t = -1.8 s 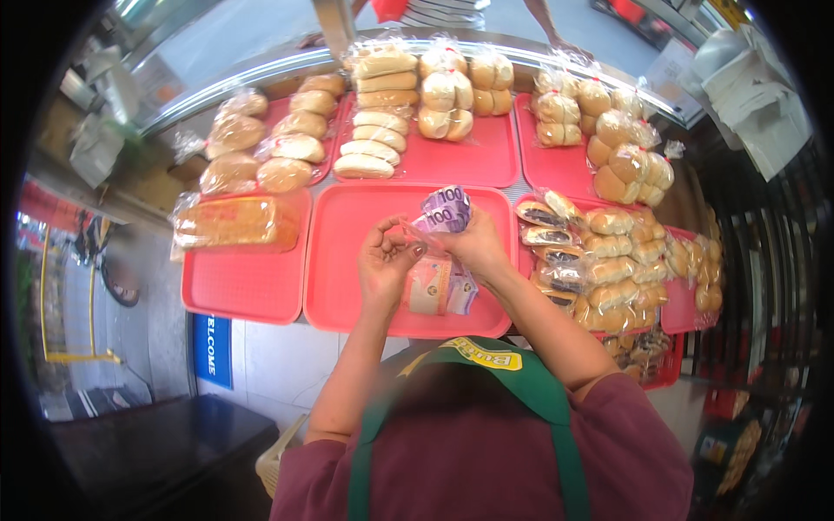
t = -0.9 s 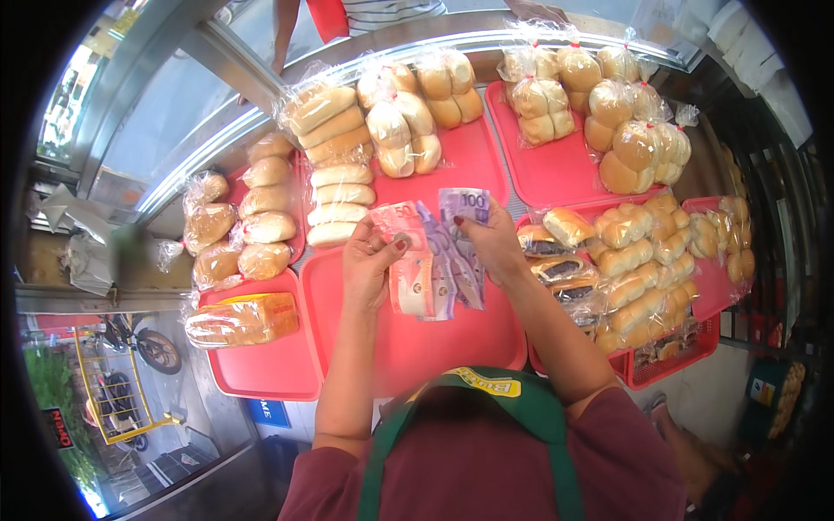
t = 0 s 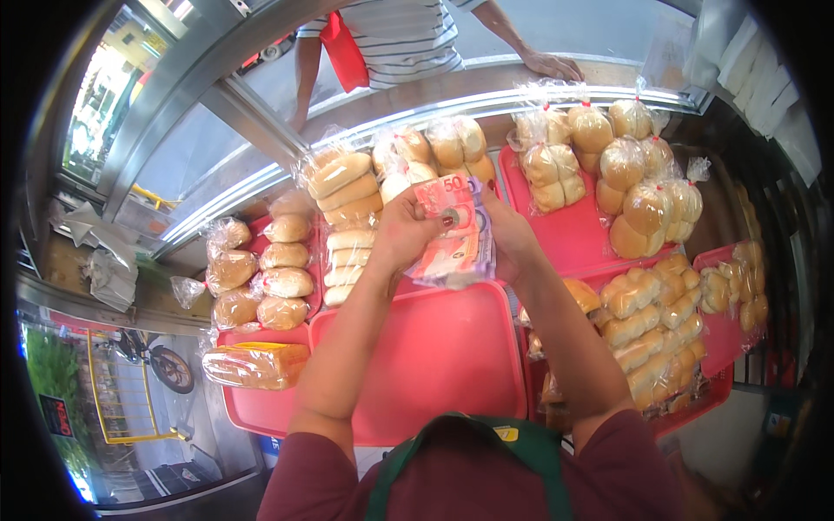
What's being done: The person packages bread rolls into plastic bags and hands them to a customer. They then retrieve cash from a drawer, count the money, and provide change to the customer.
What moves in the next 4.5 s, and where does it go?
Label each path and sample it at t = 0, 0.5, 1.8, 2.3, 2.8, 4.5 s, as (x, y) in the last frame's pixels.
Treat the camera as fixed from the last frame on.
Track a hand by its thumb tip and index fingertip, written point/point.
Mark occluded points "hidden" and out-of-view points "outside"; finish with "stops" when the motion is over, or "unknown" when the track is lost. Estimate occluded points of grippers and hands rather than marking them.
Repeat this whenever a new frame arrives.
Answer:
bunch of peso banknotes: (452, 231) outside outside outside (407, 61) hidden
left hand: (447, 216)/(447, 187) outside outside outside outside/(198, 25) (393, 33)/(396, 1)
right hand: (476, 190)/(451, 196) (414, 356)/(411, 324) unknown

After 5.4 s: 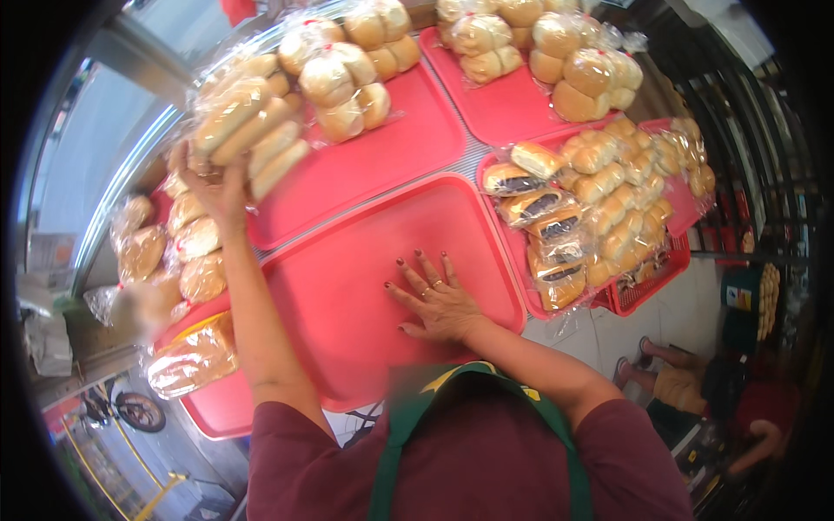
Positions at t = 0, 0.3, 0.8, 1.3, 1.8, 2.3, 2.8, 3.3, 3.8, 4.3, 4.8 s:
left hand: (245, 155)/(193, 143) (240, 149)/(201, 135) (559, 305)/(572, 280) (624, 409)/(654, 407) (629, 432)/(647, 434) (612, 510)/(616, 519) outside outside outside outside outside
right hand: (403, 328)/(388, 285) (402, 328)/(386, 288) (557, 392)/(576, 373) (535, 464)/(541, 462) (552, 502)/(556, 506) (578, 515)/(587, 519) (574, 515)/(583, 513) unknown

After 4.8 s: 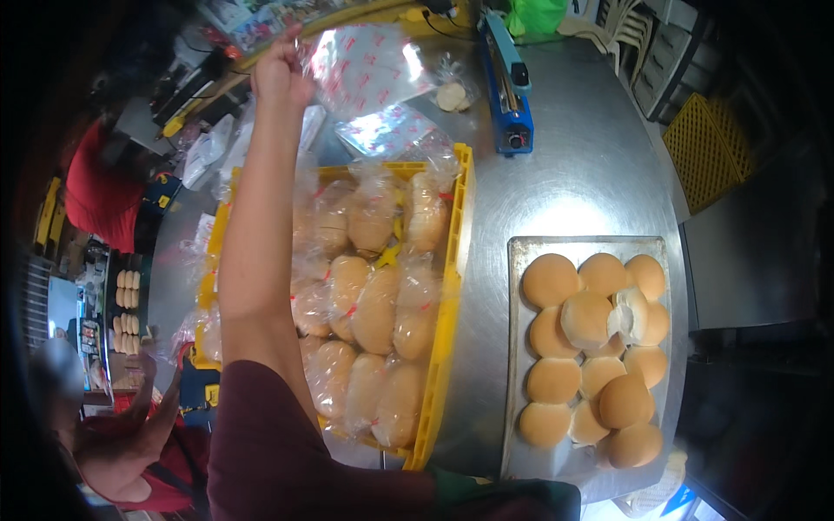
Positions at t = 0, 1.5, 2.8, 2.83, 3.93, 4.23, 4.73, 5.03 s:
small stack of red-printed clear bags: (365, 68) (578, 139) stops
large stack of red-printed clear bags: (388, 133) (388, 133) (409, 103) (413, 105) (461, 466) (476, 462) stops
pack of white plastic bags: (310, 125) (310, 125) (310, 125) (310, 125) (310, 125) (310, 125) (310, 125) (274, 143)
left hand: (299, 49)/(300, 29) (442, 90)/(447, 78) (382, 98)/(381, 92) (384, 99)/(382, 92) (440, 455)/(420, 424) (394, 451)/(383, 431) (255, 171)/(252, 158) (288, 143)/(281, 141)

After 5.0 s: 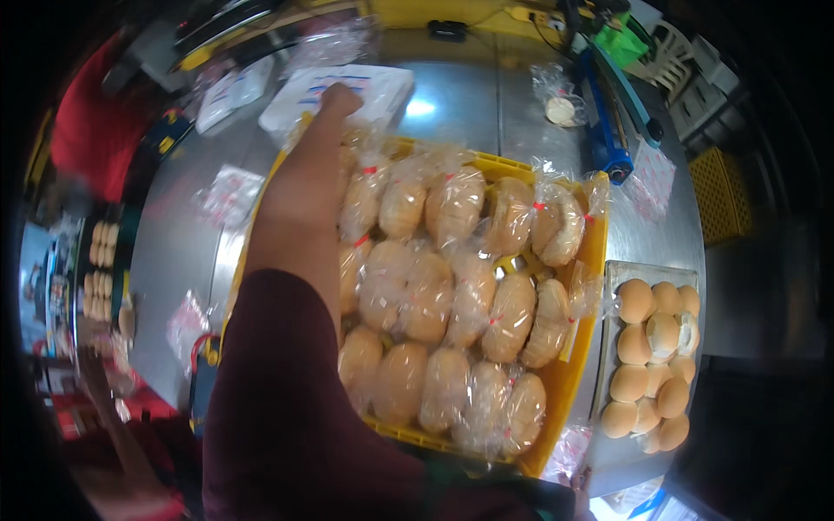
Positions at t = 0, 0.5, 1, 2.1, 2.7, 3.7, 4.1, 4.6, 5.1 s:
large stack of red-printed clear bags: (568, 453) (568, 453) (568, 453) (568, 453) (568, 453) (535, 463) (548, 480) (560, 482) (545, 455)
pack of white plastic bags: (339, 99) (338, 98) (389, 85) (509, 78) stops
yellow crate of bagged bread: (424, 293) (424, 293) (424, 293) (408, 357) (409, 341) outside stops
left hand: (358, 103)/(345, 100) (346, 102)/(324, 107) (399, 63)/(390, 66) (494, 454)/(514, 428) (471, 373)/(465, 340) (509, 417)/(487, 399) (513, 486)/(526, 482) (517, 493)/(531, 486) (502, 442)/(503, 428)
right hand: (558, 488)/(558, 479) (556, 494)/(553, 484) (552, 488)/(547, 478) (551, 476)/(549, 464) (545, 481)/(540, 470) (527, 491)/(542, 474) (528, 480)/(529, 475) (534, 478)/(536, 469) (522, 489)/(530, 472)

